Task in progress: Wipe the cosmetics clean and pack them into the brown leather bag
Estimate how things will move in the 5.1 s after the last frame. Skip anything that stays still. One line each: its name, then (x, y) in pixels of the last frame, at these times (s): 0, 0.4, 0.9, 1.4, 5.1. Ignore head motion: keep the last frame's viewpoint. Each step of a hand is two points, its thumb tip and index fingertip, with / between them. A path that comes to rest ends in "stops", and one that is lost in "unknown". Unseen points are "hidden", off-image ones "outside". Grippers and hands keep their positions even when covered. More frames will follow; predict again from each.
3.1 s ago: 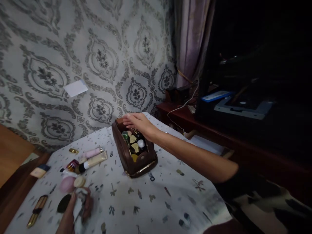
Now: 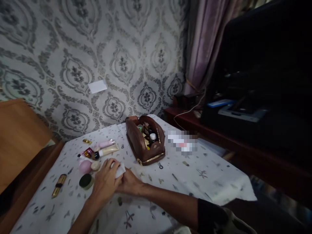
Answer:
white cleaning wipe: (120, 170) (107, 177) (114, 173) (107, 178) (112, 185)
beige jar with navy lid: (97, 167) (115, 179) (116, 164) (114, 176) (137, 122)
left hand: (119, 169)/(120, 167) (115, 160)/(117, 165) (120, 167)/(117, 156) (104, 159)/(110, 165) (119, 161)/(121, 168)
right hand: (108, 193)/(108, 176) (110, 196)/(108, 173) (120, 161)/(112, 170) (110, 179)/(113, 170) (138, 117)/(138, 119)

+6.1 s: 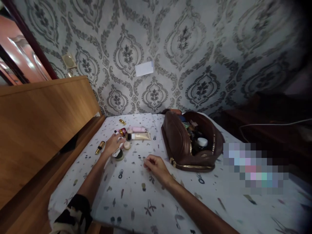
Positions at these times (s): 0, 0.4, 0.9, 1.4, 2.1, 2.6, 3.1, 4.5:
white cleaning wipe: (117, 151) (116, 148) (145, 162) (140, 162) (145, 170) (139, 176) (141, 169) (140, 166)
round pink jar: (121, 140) (119, 141) (149, 157) (146, 152) (148, 158) (144, 168) (147, 157) (143, 159)
left hand: (123, 138)/(122, 136) (119, 135)/(117, 135) (151, 144)/(146, 151) (143, 142)/(148, 147) (145, 144)/(149, 152) (151, 149)/(150, 155) (148, 146)/(150, 150) (143, 144)/(139, 149)
right hand: (143, 160)/(146, 165) (143, 160)/(147, 166) (156, 149)/(146, 161) (145, 158)/(148, 147) (149, 165)/(145, 149) (143, 180)/(142, 159) (143, 168)/(147, 148) (147, 163)/(145, 154)

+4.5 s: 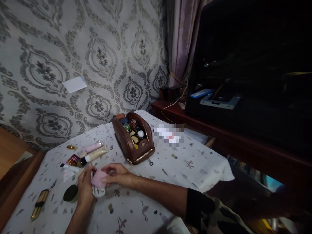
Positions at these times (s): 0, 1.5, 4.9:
white cleaning wipe: (97, 189) (105, 168) (107, 180)
round pink jar: (100, 179) (110, 168) (122, 134)
left hand: (93, 163)/(93, 171) (109, 166)/(108, 158) (106, 168)/(105, 173)
right hand: (100, 183)/(101, 171) (107, 167)/(109, 157) (120, 140)/(121, 127)

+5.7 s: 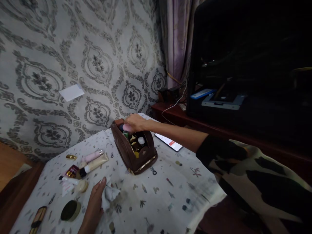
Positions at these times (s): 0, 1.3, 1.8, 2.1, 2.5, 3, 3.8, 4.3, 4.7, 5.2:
white cleaning wipe: hidden (109, 192) (88, 187) (46, 205) (69, 204) (81, 204) (81, 214) (81, 213) (74, 209) (90, 221)
green jar with dark lid: (70, 211) (70, 211) (70, 211) (70, 211) (82, 205) (96, 198) (95, 194) (96, 190) (96, 201) (100, 194)
right hand: (128, 130)/(129, 127) (108, 175)/(117, 178) (90, 189)/(105, 196) (94, 187)/(104, 197) (90, 199)/(94, 202) (86, 217)/(89, 207) (89, 200)/(90, 205) (91, 199)/(91, 200) (90, 206)/(92, 201) (90, 214)/(94, 193)

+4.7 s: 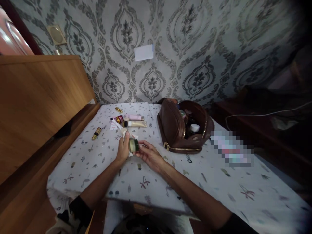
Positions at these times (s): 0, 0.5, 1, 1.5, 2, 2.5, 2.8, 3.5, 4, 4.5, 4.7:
white cleaning wipe: (127, 140) (133, 153) (132, 154) (136, 150) (135, 147) (136, 147) (136, 148) (137, 146) (139, 147) (137, 148) (137, 148)
green jar with dark lid: (134, 146) (137, 144) (135, 145) (143, 143) (179, 126) (201, 114) (205, 113) (185, 129) (184, 134) (188, 133) (190, 131)
left hand: (128, 131)/(134, 140) (135, 135)/(137, 145) (137, 136)/(137, 142) (142, 137)/(136, 144) (142, 137)/(138, 147) unknown
right hand: (139, 144)/(137, 143) (135, 150)/(140, 140) (138, 152)/(140, 139) (146, 149)/(149, 136) (180, 130)/(184, 122) (203, 117)/(206, 109) (210, 116)/(211, 108) (194, 132)/(193, 126) (190, 138)/(188, 134) (195, 127)/(195, 134) (198, 123)/(195, 131)

